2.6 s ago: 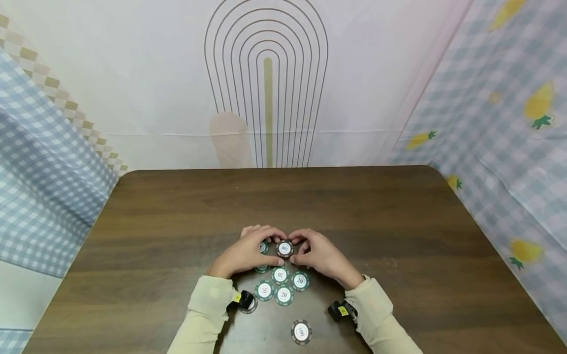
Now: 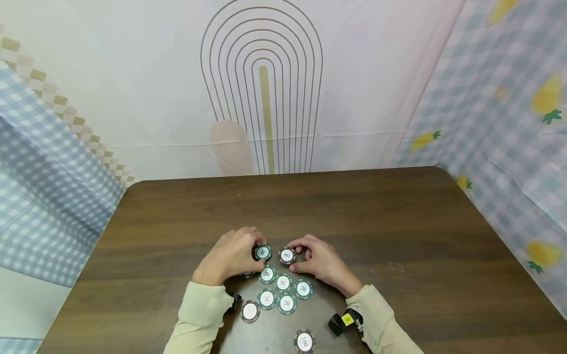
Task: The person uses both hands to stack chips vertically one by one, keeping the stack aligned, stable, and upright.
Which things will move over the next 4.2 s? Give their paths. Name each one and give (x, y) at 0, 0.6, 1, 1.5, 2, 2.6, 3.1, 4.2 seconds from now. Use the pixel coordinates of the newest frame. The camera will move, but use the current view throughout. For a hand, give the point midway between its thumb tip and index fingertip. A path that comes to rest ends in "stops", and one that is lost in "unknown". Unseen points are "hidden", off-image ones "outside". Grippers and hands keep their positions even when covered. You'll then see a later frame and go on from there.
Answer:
green poker chip: (262, 253) (269, 248) (278, 249) (284, 252) stops
left hand: (265, 253) (273, 250) (282, 253) (288, 253) (290, 253) (292, 253) (292, 253) (253, 265)

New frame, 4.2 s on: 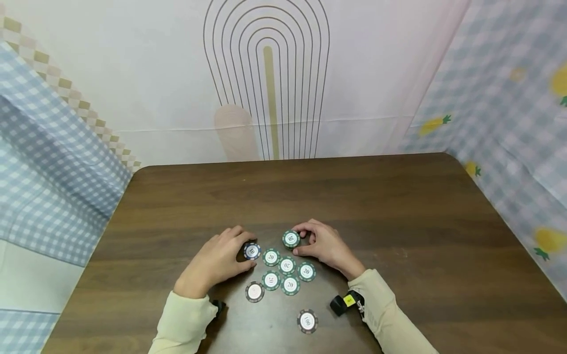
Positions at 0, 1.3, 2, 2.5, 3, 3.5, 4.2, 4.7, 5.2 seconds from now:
blue poker chip: (252, 252) (252, 254) (260, 244) (275, 236) (283, 235) (285, 235) (291, 236) stops
left hand: (257, 250) (255, 255) (265, 245) (278, 236) (287, 234) (290, 232) (295, 234) (294, 236) (292, 231)

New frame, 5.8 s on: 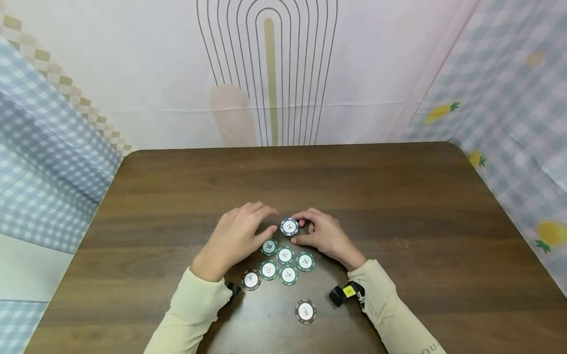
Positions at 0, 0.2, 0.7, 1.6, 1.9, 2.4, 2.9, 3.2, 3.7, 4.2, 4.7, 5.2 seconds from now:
green poker chip: (269, 247) (269, 247) (269, 247) (268, 247) (268, 247) (266, 248) (271, 234) (276, 230) (280, 226) (285, 226) (288, 228) (289, 228)
left hand: (278, 220) (276, 227) (269, 243) (273, 246) (273, 247) (270, 248) (274, 235) (278, 231) (281, 228) (286, 226) (289, 228) (291, 228)

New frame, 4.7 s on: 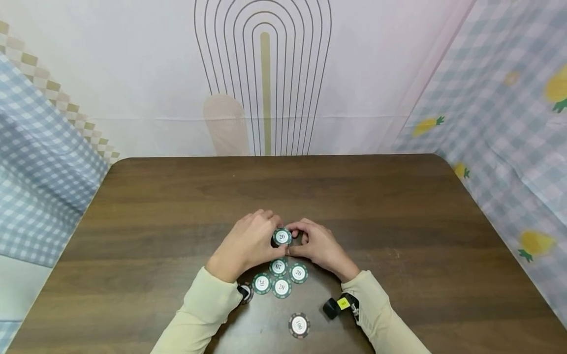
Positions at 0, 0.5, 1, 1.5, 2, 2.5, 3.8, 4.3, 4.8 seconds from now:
green poker chip: (278, 266) (278, 266) (278, 266) (278, 266) (278, 266) (278, 266) (276, 269) (271, 264) (272, 246)
left hand: (283, 237) (284, 238) (283, 238) (284, 239) (282, 231) (275, 253) (280, 268) (273, 265) (274, 248)

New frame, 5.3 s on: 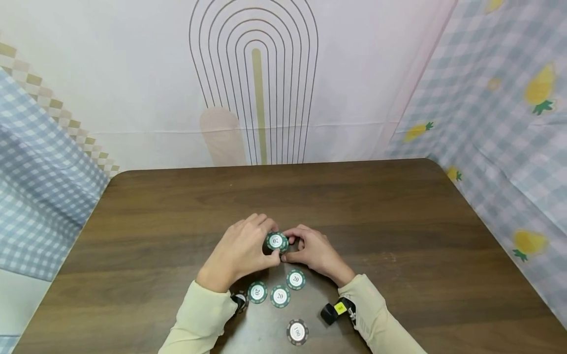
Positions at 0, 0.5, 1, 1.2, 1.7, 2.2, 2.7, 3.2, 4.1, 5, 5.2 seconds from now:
green poker chip: (257, 292) (257, 292) (257, 292) (257, 292) (257, 292) (257, 292) (257, 292) (257, 292) (257, 287) (267, 257) (270, 249)
left hand: (278, 242) (280, 242) (281, 243) (281, 242) (278, 235) (264, 230) (256, 254) (262, 286) (259, 287) (269, 257) (272, 250)

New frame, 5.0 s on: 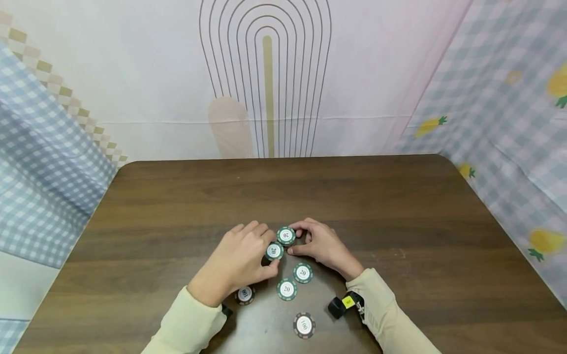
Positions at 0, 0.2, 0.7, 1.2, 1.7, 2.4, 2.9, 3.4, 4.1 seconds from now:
green poker chip: (274, 251) (277, 243) (281, 232) (287, 233) stops
left hand: (275, 251) (278, 244) (282, 233) (287, 232) (288, 232) (285, 235) (277, 248) (288, 281) (292, 287)

